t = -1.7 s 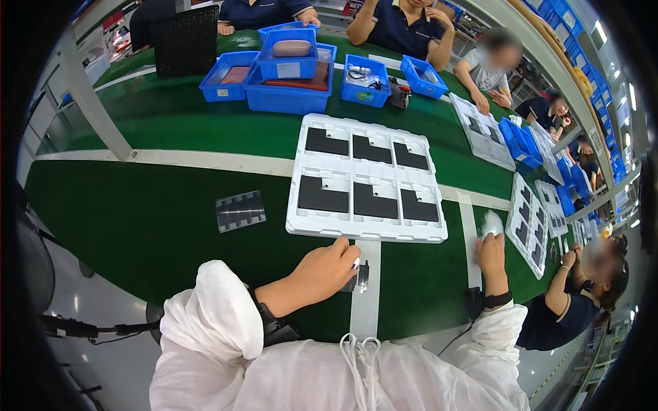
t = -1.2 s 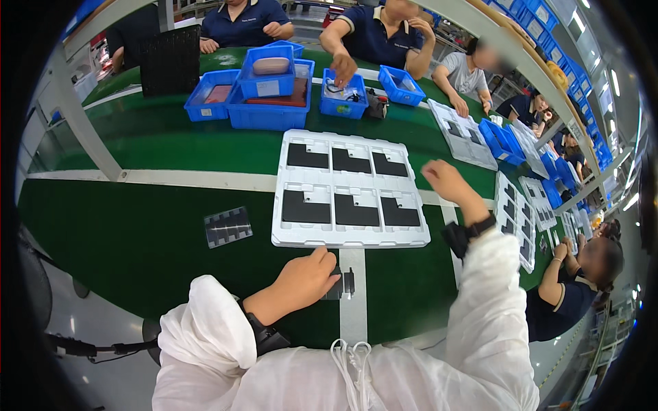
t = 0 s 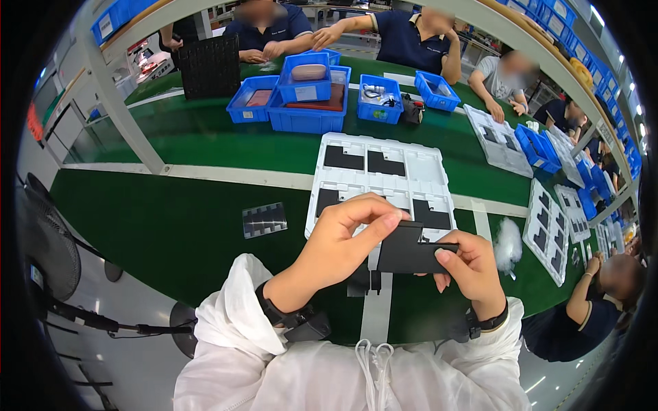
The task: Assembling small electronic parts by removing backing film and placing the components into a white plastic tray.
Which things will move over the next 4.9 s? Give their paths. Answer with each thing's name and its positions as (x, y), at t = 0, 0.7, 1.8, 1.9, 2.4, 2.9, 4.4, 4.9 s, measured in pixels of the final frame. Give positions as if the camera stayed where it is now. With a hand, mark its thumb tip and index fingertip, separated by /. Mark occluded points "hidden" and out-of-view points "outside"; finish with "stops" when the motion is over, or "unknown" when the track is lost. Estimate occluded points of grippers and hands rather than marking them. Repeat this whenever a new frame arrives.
black L-shaped battery: (411, 254) (417, 272) (419, 271) (418, 272) (401, 255) (398, 294) (397, 302) (397, 302)
black wrist camera with strap: (473, 326) (462, 334) (466, 336) (464, 333) (455, 333) (449, 324) (446, 319) (445, 320)
left hand: (391, 219)/(403, 219) (370, 236)/(408, 243) (397, 273)/(404, 209) (396, 274)/(402, 211) (360, 288)/(371, 261) (348, 325)/(370, 303) unknown
right hand: (439, 251)/(435, 254) (433, 270)/(425, 272) (437, 278)/(430, 279) (458, 284)/(430, 278) (423, 305)/(409, 260) (402, 326)/(392, 294) stops

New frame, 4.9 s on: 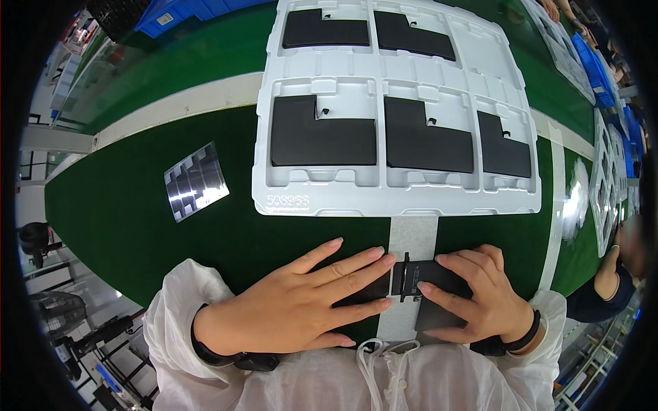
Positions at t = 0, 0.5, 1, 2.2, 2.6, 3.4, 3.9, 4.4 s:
black L-shaped battery: (435, 294) (436, 295) (438, 291) (557, 316) (547, 344) (549, 404) outside hidden
narrow black adhesive strip: (402, 277) (401, 276) (402, 267) hidden (599, 288) hidden hidden hidden
black wrist camera with strap: (499, 344) (500, 352) (502, 353) outside outside outside outside hidden
left hand: (352, 347)/(392, 308) (356, 345)/(395, 302) (378, 298)/(379, 283) unknown
right hand: (436, 329)/(427, 288) (437, 328)/(428, 284) (434, 325)/(428, 282) (600, 277)/(559, 301) (594, 349)/(580, 275) (595, 316)/(555, 309) unknown

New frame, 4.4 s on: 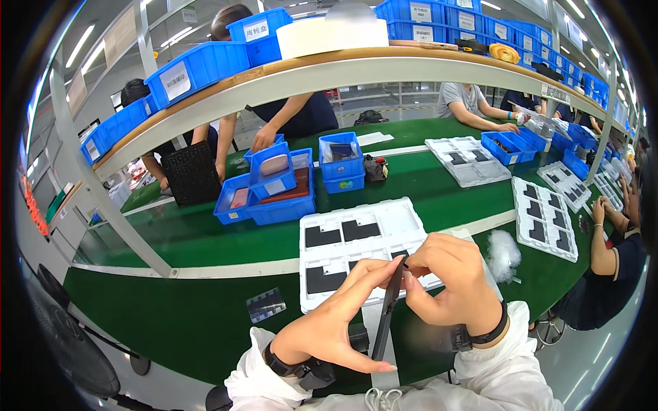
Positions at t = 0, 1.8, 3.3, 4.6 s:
black L-shaped battery: (389, 308) (392, 290) (384, 296) (389, 272)
black wrist camera with strap: (468, 337) (458, 358) (463, 347) (439, 364)
left hand: (392, 364)/(403, 257) (405, 333)/(386, 241) (403, 361)/(357, 231) (405, 338)/(376, 244)
right hand: (410, 276)/(417, 271) (407, 297)/(418, 289) (415, 264)/(414, 265) (399, 266)/(383, 254)

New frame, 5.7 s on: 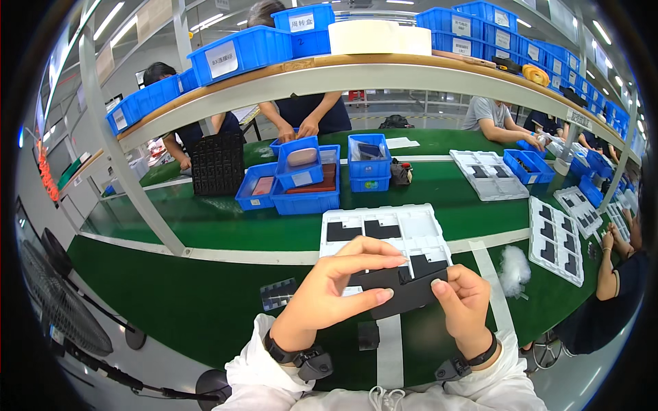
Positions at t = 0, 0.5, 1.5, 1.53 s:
black L-shaped battery: (403, 290) (407, 277) (400, 227) (400, 227)
black wrist camera with strap: (458, 367) (461, 362) (472, 299) (468, 305)
left hand: (388, 300)/(402, 265) (397, 274)/(405, 256) (366, 347)/(362, 318) (369, 348)/(365, 318)
right hand: (433, 281)/(433, 284) (440, 264)/(434, 263) (413, 228)/(419, 225) (410, 232)/(414, 230)

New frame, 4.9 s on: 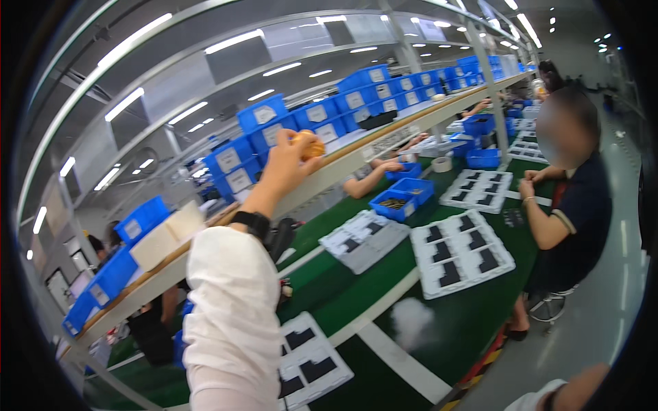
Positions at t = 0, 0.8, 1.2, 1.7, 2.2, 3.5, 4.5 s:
yellow earbud case: (307, 146) (344, 374) (342, 388) (350, 387) (349, 387) (279, 150) (272, 170)
white earbud: hidden (365, 381) (361, 393) (361, 388) (348, 384) hidden hidden
black wrist camera with strap: hidden outside outside outside outside (372, 227) (439, 382)
left hand: (318, 159)/(312, 140) (352, 388)/(337, 361) (358, 399)/(340, 373) (363, 395)/(338, 372) (364, 394)/(338, 374) (380, 399)/(387, 389) (342, 389)/(348, 379)

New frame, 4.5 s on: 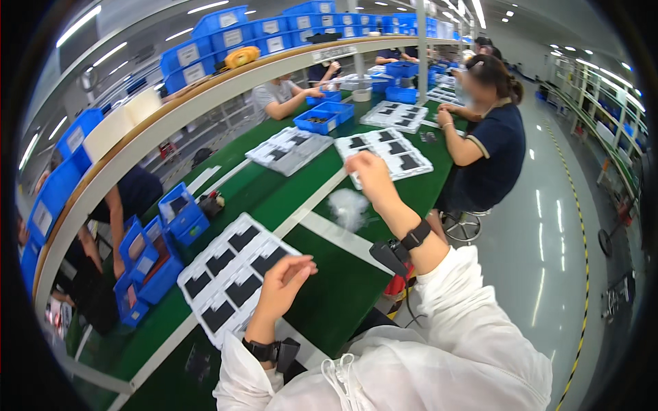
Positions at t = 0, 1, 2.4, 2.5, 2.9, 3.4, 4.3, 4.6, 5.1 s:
black wrist camera with strap: (396, 252) hidden (301, 226) (293, 229) (320, 254) (302, 250) (323, 251) stops
left hand: (308, 271)/(310, 260) (310, 282)/(304, 278) (305, 243)/(299, 237) (294, 235)/(289, 232) (320, 239)/(314, 242) (307, 213)/(296, 205) (76, 273)/(84, 304) (98, 248)/(104, 258) (95, 234)/(112, 230)
right hand: (351, 164)/(350, 171) (307, 292)/(314, 286) (260, 164)/(258, 169) (267, 181)/(265, 185) (330, 250)/(323, 246) (307, 259)/(311, 251) (241, 316)/(199, 292) (233, 305)/(221, 303) (236, 294)/(246, 293)

